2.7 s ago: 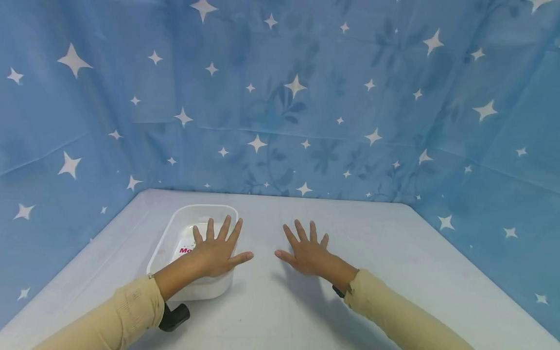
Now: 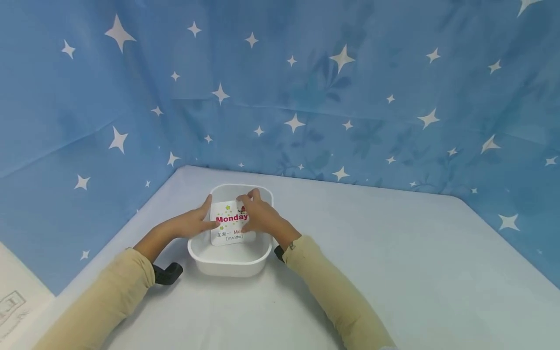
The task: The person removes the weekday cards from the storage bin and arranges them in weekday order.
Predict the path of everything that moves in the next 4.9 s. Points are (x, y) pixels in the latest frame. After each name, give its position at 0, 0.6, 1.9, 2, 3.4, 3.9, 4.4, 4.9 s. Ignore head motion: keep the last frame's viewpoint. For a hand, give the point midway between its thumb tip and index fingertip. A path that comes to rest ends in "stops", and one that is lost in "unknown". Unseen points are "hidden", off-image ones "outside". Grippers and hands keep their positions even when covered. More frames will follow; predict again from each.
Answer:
Monday card: (232, 222) (231, 220) (275, 189) (278, 189) (293, 211) (294, 218) (294, 222) (295, 222)
right hand: (243, 214) (245, 212) (289, 185) (293, 186) (308, 205) (310, 213) (309, 218) (307, 218)

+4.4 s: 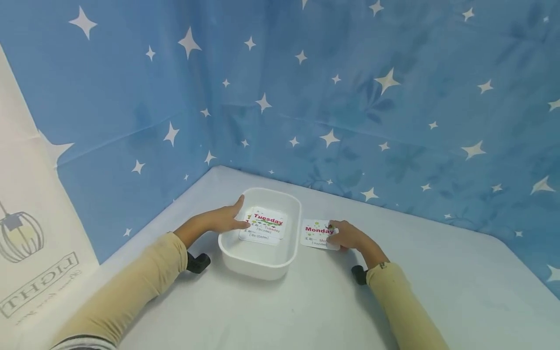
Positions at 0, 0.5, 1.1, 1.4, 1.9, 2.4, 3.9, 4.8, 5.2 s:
Tuesday card: (266, 223) (266, 223) (266, 223) (266, 223) (267, 221) (264, 221) (274, 197) (360, 225) (365, 233)
right hand: (335, 232) (332, 232) (334, 232) (319, 207) (272, 219) (273, 221) (290, 188) (375, 218) (378, 224)

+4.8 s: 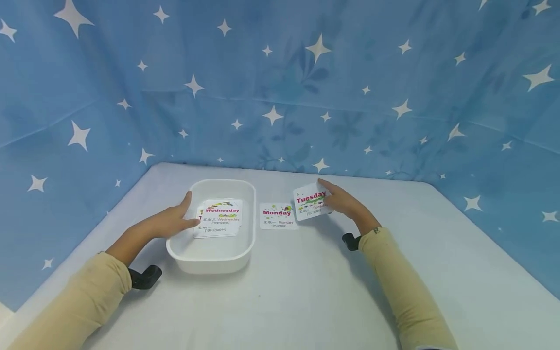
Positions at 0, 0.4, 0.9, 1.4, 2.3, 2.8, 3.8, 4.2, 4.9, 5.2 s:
Tuesday card: (312, 200) (318, 207) (319, 210) (320, 214) stops
right hand: (325, 190) (328, 195) (331, 201) (331, 207) (332, 213) (332, 213) (331, 211) (297, 188) (227, 199) (229, 206)

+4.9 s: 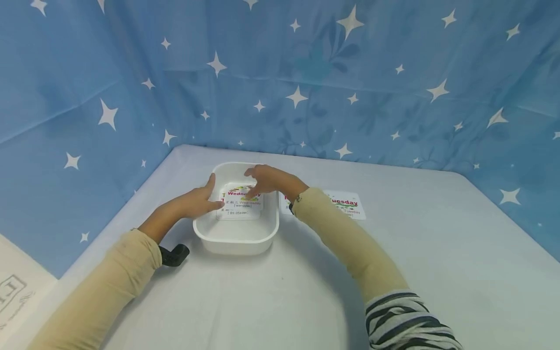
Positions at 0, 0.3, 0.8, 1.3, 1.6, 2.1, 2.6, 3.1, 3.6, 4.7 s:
Wednesday card: (243, 195) (243, 197) (242, 197) (241, 183) (244, 177) (257, 171) (282, 174) (335, 183) (378, 192) (388, 200)
right hand: (249, 185) (251, 192) (249, 191) (249, 174) (250, 165) (269, 157) (297, 160) (349, 169) (391, 178) (402, 188)

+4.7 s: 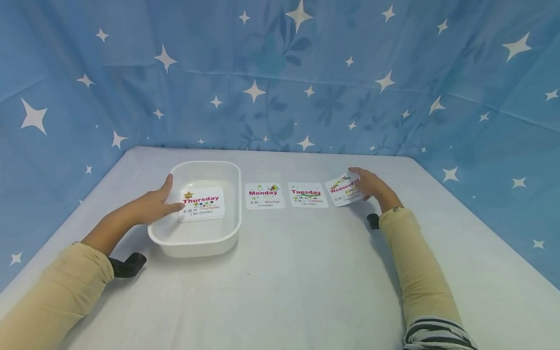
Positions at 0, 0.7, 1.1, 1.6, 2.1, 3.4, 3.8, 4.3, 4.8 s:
right hand: (358, 176) (359, 182) (358, 183) (358, 186) (358, 191) (295, 165) (206, 193) stops

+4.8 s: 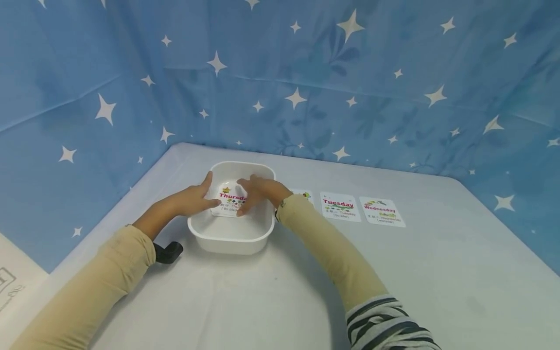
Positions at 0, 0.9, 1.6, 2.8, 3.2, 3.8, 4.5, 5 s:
Thursday card: (234, 200) (235, 196) (241, 171) (301, 229) (299, 235) (300, 239) stops
right hand: (241, 195) (242, 188) (255, 158) (316, 214) (314, 225) (316, 233) (319, 238) (317, 225)

